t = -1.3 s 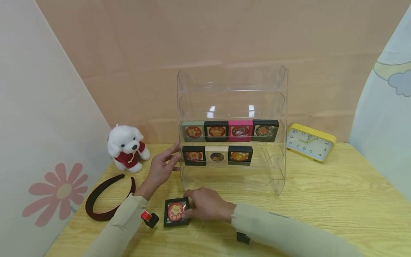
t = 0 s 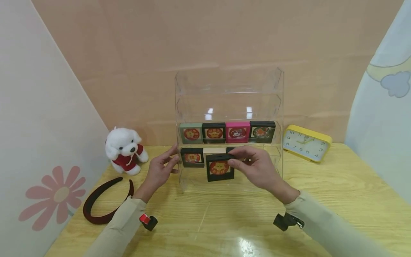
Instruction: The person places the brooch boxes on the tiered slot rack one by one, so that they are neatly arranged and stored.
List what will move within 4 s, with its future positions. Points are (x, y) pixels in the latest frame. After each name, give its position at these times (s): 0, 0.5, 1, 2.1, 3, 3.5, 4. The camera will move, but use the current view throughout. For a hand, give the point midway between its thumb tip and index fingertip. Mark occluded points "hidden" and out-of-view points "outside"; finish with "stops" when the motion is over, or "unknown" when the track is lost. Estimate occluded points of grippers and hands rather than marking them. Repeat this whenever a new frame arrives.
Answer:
black brooch box with red and gold badge: (220, 168) (259, 136) (268, 141) (265, 151) (262, 154) stops
right hand: (233, 161) (276, 131) (286, 135) (279, 146) (276, 152) (275, 154) (274, 155)

